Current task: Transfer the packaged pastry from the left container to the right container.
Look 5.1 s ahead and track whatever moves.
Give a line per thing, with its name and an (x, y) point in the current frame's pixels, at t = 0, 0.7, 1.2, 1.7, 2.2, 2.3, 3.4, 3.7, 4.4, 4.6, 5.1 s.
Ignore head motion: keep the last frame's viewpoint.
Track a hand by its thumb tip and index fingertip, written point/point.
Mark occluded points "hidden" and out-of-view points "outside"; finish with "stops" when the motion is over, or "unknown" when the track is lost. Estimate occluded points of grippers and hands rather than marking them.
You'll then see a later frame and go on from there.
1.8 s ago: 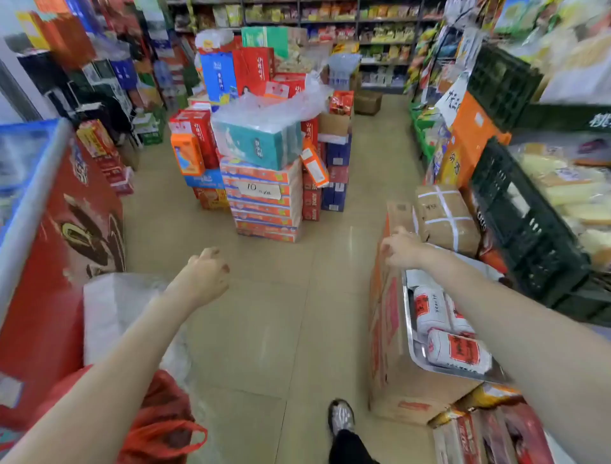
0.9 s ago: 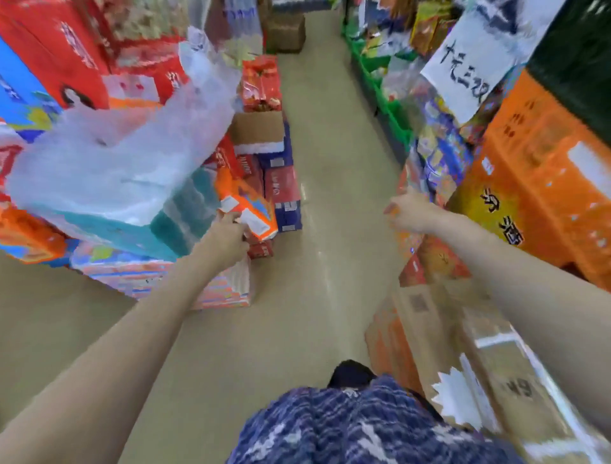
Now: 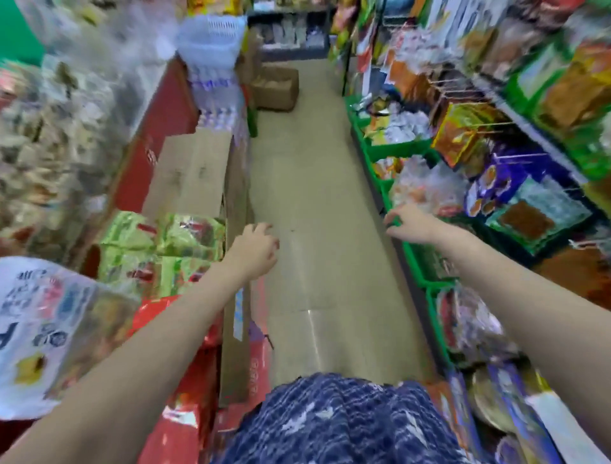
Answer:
wrapped yellow pastry with teal label: hidden hidden hidden (94, 61) (94, 61) (92, 63) (100, 46) (95, 38) (99, 38) (100, 42) (115, 73)
left hand: (270, 252)/(271, 247) (202, 106)/(197, 106) (170, 68)/(166, 70) (148, 70)/(133, 71) (136, 75)/(112, 69) (137, 77)/(111, 68) (100, 48)/(100, 54) (97, 45)/(97, 42) (100, 44)/(99, 47) (106, 52)/(96, 57) (106, 72)/(91, 72)
right hand: (390, 229)/(387, 227) (256, 84)/(251, 87) (204, 46)/(200, 50) (158, 42)/(151, 46) (116, 67)/(88, 59) (114, 73)/(84, 66) (109, 49)/(89, 42) (101, 36)/(97, 36) (101, 36)/(103, 29) (112, 44)/(110, 37) (119, 66)/(117, 70)

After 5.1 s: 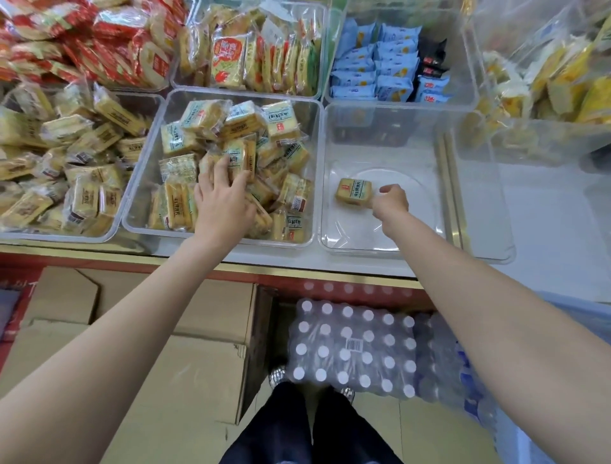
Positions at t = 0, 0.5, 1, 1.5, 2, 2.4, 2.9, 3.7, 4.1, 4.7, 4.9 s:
wrapped yellow pastry with teal label: (281, 120) (279, 118) (286, 134) (287, 179) (314, 186) (316, 182) (349, 220) stops
wrapped yellow pastry with teal label: (259, 216) (259, 216) (259, 216) (259, 216) (259, 216) (259, 216) (259, 216) (246, 211) (311, 170) (310, 164) (316, 164)
wrapped yellow pastry with teal label: (212, 175) (212, 175) (212, 175) (212, 175) (212, 175) (212, 175) (212, 175) (212, 175) (213, 174) (229, 183) (246, 187)
left hand: (240, 199)/(244, 171) (233, 189)/(232, 157) (236, 152)/(234, 127) (252, 171)/(256, 174) (274, 184)/(272, 194) (276, 180)/(273, 191) (229, 213)/(226, 193) (196, 213)/(196, 181) (232, 185)/(197, 173) (223, 187)/(212, 138) (241, 191)/(225, 153)
right hand: (373, 195)/(377, 191) (265, 128)/(289, 117) (307, 141)/(307, 133) (313, 170)/(311, 157) (348, 167)/(350, 167) (351, 165)/(351, 178) (372, 215)/(374, 207) (242, 218)/(250, 184) (307, 166)/(319, 160) (307, 156)/(302, 153) (296, 185)/(317, 145)

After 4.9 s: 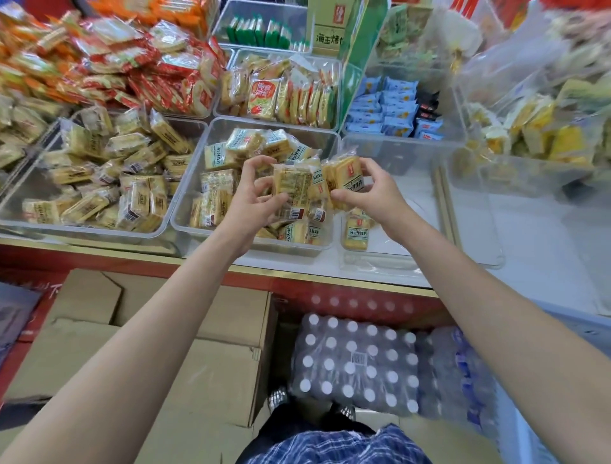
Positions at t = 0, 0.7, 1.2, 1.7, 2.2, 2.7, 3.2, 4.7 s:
wrapped yellow pastry with teal label: (345, 177) (350, 178) (354, 180) (363, 177) (367, 173) (362, 190) (353, 189) (364, 177)
wrapped yellow pastry with teal label: (291, 190) (309, 186) (311, 187) (313, 183) (311, 187) (297, 204) (286, 217) (286, 217)
left hand: (286, 195)/(276, 164) (312, 199)/(297, 162) (316, 198)/(298, 152) (313, 207)/(331, 128) (309, 205)/(324, 146) (312, 198)/(309, 178) (322, 169)/(328, 166) (325, 152)/(327, 151)
right hand: (329, 192)/(344, 164) (348, 189)/(357, 152) (352, 195)/(365, 133) (361, 192)/(367, 151) (364, 189)/(375, 147) (361, 203)/(366, 158) (353, 203)/(354, 161) (375, 193)/(371, 161)

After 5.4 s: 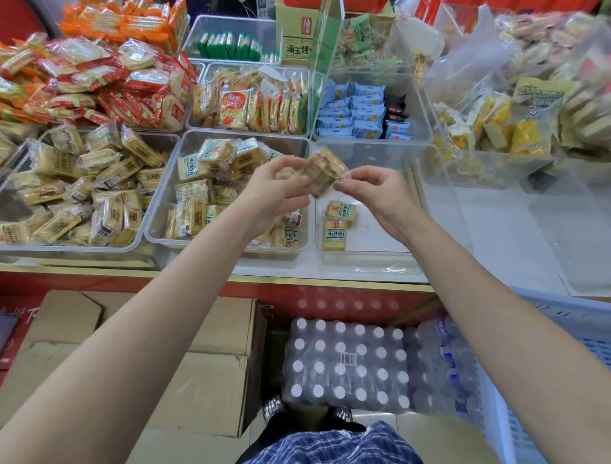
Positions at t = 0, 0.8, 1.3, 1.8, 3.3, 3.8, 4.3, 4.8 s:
wrapped yellow pastry with teal label: (324, 171) (334, 203) (335, 231) hidden (333, 241) stops
wrapped yellow pastry with teal label: (261, 222) (261, 222) (261, 222) (272, 221) (307, 187) (374, 239) stops
wrapped yellow pastry with teal label: (286, 183) (286, 183) (286, 183) (286, 183) (286, 183) (286, 183) (286, 183) (270, 187)
left hand: (306, 181)/(307, 166) (310, 181)/(315, 184) (255, 227)/(242, 210) (255, 238)/(259, 214) (280, 192)/(274, 195) (277, 223)/(284, 218) (223, 230)/(231, 220) (212, 226)/(176, 195)
right hand: (338, 187)/(341, 181) (338, 201)/(343, 175) (339, 224)/(346, 222) (269, 228)/(272, 199) (333, 174)/(330, 180) (384, 232)/(381, 222) (295, 204)/(297, 191) (268, 204)/(276, 172)

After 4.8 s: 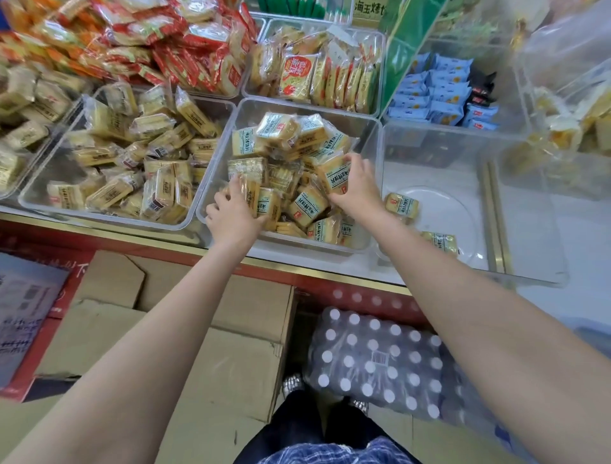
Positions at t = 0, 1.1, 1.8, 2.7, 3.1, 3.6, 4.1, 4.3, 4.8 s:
wrapped yellow pastry with teal label: (335, 175) (426, 181) (447, 189) (458, 170) (452, 170) (458, 168) (469, 172) (472, 176) (455, 188)
wrapped yellow pastry with teal label: (248, 195) (364, 193) (375, 179) (398, 177) (395, 177) (392, 173) (404, 175) (409, 177) (399, 199)
left hand: (266, 212)/(231, 173) (364, 212)/(376, 163) (379, 194)/(370, 146) (389, 186)/(389, 162) (381, 200)/(389, 168) (377, 202)/(377, 156) (383, 204)/(389, 157) (386, 205)/(391, 158) (378, 213)/(383, 191)
right hand: (328, 194)/(341, 157) (414, 206)/(430, 158) (440, 207)/(450, 157) (447, 189)/(465, 137) (454, 190)/(464, 139) (470, 193)/(484, 148) (466, 199)/(500, 169) (473, 203)/(502, 169) (465, 208)/(477, 183)

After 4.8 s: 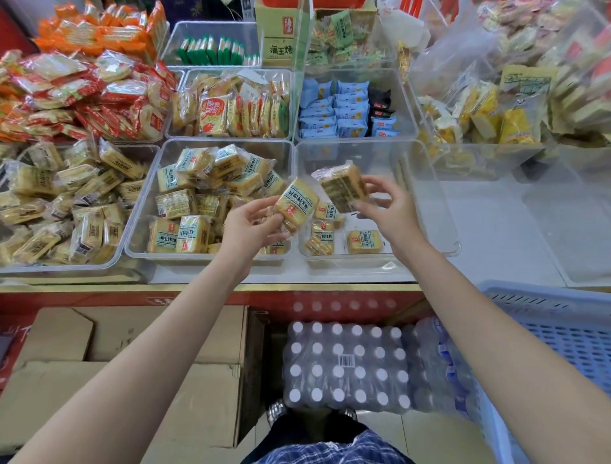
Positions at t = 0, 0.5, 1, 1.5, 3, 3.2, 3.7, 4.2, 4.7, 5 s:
wrapped yellow pastry with teal label: (342, 187) (354, 219) (372, 237) (364, 240) stops
wrapped yellow pastry with teal label: (295, 204) (297, 208) (332, 232) (338, 228) stops
wrapped yellow pastry with teal label: hidden (236, 222) (236, 222) (242, 223) (308, 201) (317, 198) (326, 196) (334, 190) (327, 188) (346, 199)
left hand: (280, 219)/(281, 199) (285, 213)/(286, 204) (321, 226)/(329, 216) (233, 229)/(239, 216) (276, 209)/(276, 212) (288, 209)/(292, 212) (299, 219)/(304, 211) (312, 207)/(311, 203) (292, 203)/(292, 204) (280, 220)/(286, 216)
right hand: (352, 202)/(356, 180) (372, 222)/(370, 218) (401, 225)/(387, 221) (326, 208)/(313, 207) (336, 204)/(341, 201) (346, 198)/(351, 198) (360, 200)/(361, 201) (358, 212)/(361, 197) (358, 207)/(360, 201) (382, 205)/(380, 202)

